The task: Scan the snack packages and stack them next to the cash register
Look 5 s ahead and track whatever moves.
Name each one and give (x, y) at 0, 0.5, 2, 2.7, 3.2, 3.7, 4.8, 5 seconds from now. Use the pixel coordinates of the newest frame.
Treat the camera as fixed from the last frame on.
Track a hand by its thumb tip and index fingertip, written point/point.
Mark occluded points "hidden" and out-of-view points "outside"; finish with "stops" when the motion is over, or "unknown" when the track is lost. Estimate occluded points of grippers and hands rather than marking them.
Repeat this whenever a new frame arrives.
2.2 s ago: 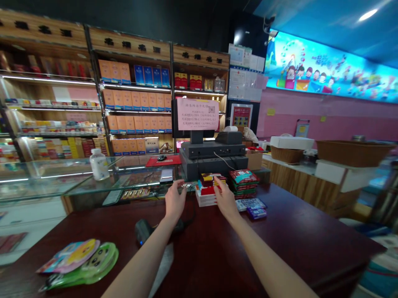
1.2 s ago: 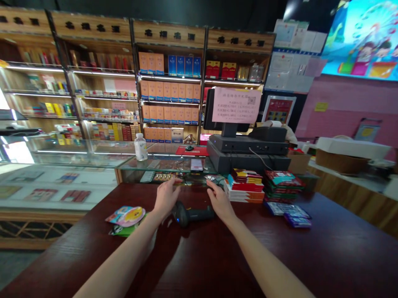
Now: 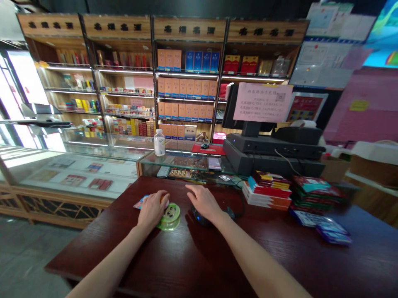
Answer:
pink and blue duck snack package: (142, 203) (165, 191) (223, 183) (219, 193) (217, 188) stops
left hand: (168, 197)/(168, 195) (186, 184)/(185, 183) (220, 191)/(217, 167) (207, 195)/(209, 174) (207, 193)/(207, 175) (208, 193)/(207, 175) (207, 189)/(205, 169) (207, 188)/(205, 168)
right hand: (189, 193)/(184, 186) (205, 189)/(200, 183) (243, 185)/(240, 182) (242, 190)/(238, 187) (237, 198)/(236, 179) (236, 198)/(238, 179) (237, 189)/(233, 185) (237, 189)/(232, 187)

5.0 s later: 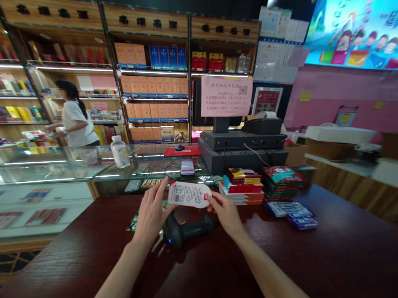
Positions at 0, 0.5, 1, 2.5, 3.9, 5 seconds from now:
pink and blue duck snack package: (190, 195) (187, 196) (172, 189) (166, 187) (168, 185) (194, 191)
black handheld barcode scanner: (185, 230) (185, 230) (185, 230) (184, 219) (184, 231) (189, 229)
left hand: (174, 202)/(167, 179) (172, 206)/(171, 183) (162, 200)/(156, 183) (157, 199)/(149, 185) (159, 199)/(150, 185) (175, 202)/(172, 185)
right hand: (207, 197)/(203, 194) (207, 197)/(203, 190) (193, 232)/(189, 202) (197, 229)/(187, 199) (193, 239)/(185, 208) (212, 193)/(210, 188)

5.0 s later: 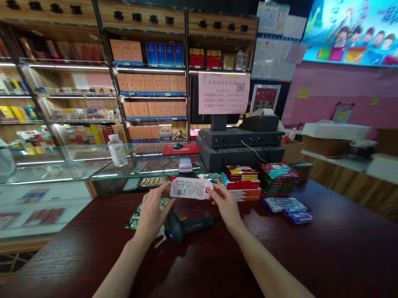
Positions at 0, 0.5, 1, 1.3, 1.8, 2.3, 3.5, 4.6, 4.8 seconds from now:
pink and blue duck snack package: (192, 188) (189, 192) (189, 190) (187, 188) (188, 184) (212, 186) (256, 218) stops
left hand: (173, 200)/(169, 183) (171, 195)/(174, 185) (168, 195)/(170, 187) (167, 192)/(169, 184) (172, 195)/(174, 181) (195, 201)/(194, 184) (250, 234)/(239, 213) (248, 232)/(237, 212) (247, 227)/(237, 207)
right hand: (209, 190)/(208, 185) (209, 193)/(207, 186) (208, 193)/(205, 186) (206, 193)/(206, 182) (206, 194)/(208, 177) (231, 193)/(231, 176) (274, 218)/(263, 205) (277, 216)/(265, 205) (273, 214)/(261, 203)

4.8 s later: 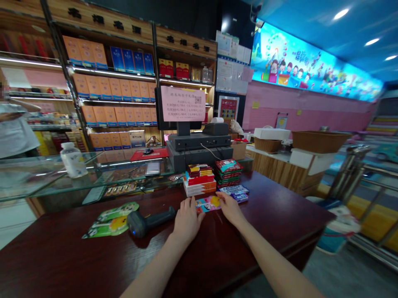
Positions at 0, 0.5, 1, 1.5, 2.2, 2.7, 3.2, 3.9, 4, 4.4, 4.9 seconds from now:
green panda snack package: (119, 211) (119, 211) (119, 211) (119, 211) (113, 210) (119, 206) (136, 196) (147, 187) (144, 187) (143, 188) (148, 189)
left hand: (200, 212)/(195, 198) (180, 206)/(176, 192) (143, 202)/(137, 190) (115, 210)/(108, 202) (101, 216)/(98, 211) (105, 213)/(106, 206) (121, 202)/(124, 193) (134, 197)/(133, 188) (133, 197)/(130, 189) (132, 200)/(132, 191) (133, 201)/(139, 199)
right hand: (221, 199)/(215, 193) (207, 199)/(202, 190) (178, 198)/(172, 190) (154, 200)/(148, 194) (138, 202)/(133, 200) (142, 200)/(138, 195) (159, 191)/(156, 185) (169, 191)/(169, 182) (167, 192)/(168, 183) (166, 191)/(167, 183) (170, 187)/(172, 184)

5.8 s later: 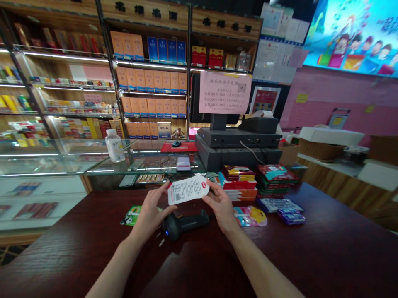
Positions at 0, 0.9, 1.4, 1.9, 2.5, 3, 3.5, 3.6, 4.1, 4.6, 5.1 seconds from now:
green panda snack package: (188, 190) (184, 192) (172, 187) (166, 187) (164, 186) (164, 186) (164, 185) (165, 185) (175, 186) (188, 194) (190, 190)
black handheld barcode scanner: (182, 224) (182, 224) (182, 224) (178, 224) (185, 216) (185, 220) (180, 227) (178, 228) (186, 230) stops
left hand: (174, 205)/(169, 182) (171, 209)/(167, 182) (162, 202)/(156, 182) (157, 201)/(150, 183) (155, 200)/(148, 184) (153, 199)/(148, 184) (156, 199)/(147, 186) (157, 199)/(148, 186) (166, 202)/(156, 187) (174, 205)/(168, 196) (172, 195)/(170, 188)
right hand: (204, 196)/(207, 183) (200, 199)/(204, 180) (192, 217)/(191, 192) (187, 233)/(178, 212) (193, 227)/(186, 197) (193, 229)/(185, 199) (190, 235)/(180, 207) (188, 236)/(178, 209) (201, 205)/(197, 187) (208, 196)/(208, 184) (208, 192)/(210, 184)

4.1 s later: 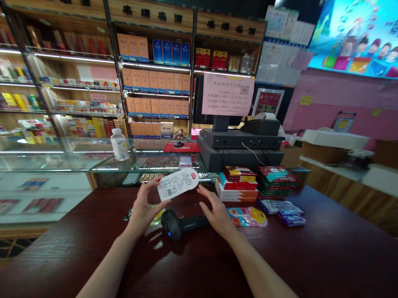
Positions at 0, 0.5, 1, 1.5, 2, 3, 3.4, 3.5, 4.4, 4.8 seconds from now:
green panda snack package: (178, 184) (190, 192) (193, 188) (203, 192) (232, 203) (258, 216) (257, 217) (257, 216) (252, 219) (252, 219)
left hand: (168, 200)/(159, 185) (176, 203)/(171, 194) (174, 193)/(172, 186) (180, 197)/(180, 183) (207, 204)/(209, 191) (232, 219)/(235, 211) (232, 220)/(234, 212) (232, 220)/(234, 212) (225, 215)/(229, 200) (198, 205)/(201, 191)
right hand: (202, 203)/(198, 186) (209, 195)/(210, 183) (209, 191)/(211, 184) (218, 190)/(220, 182) (244, 201)/(240, 193) (267, 217)/(260, 197) (265, 217)/(259, 198) (265, 217)/(260, 198) (264, 211)/(255, 195) (240, 207)/(232, 193)

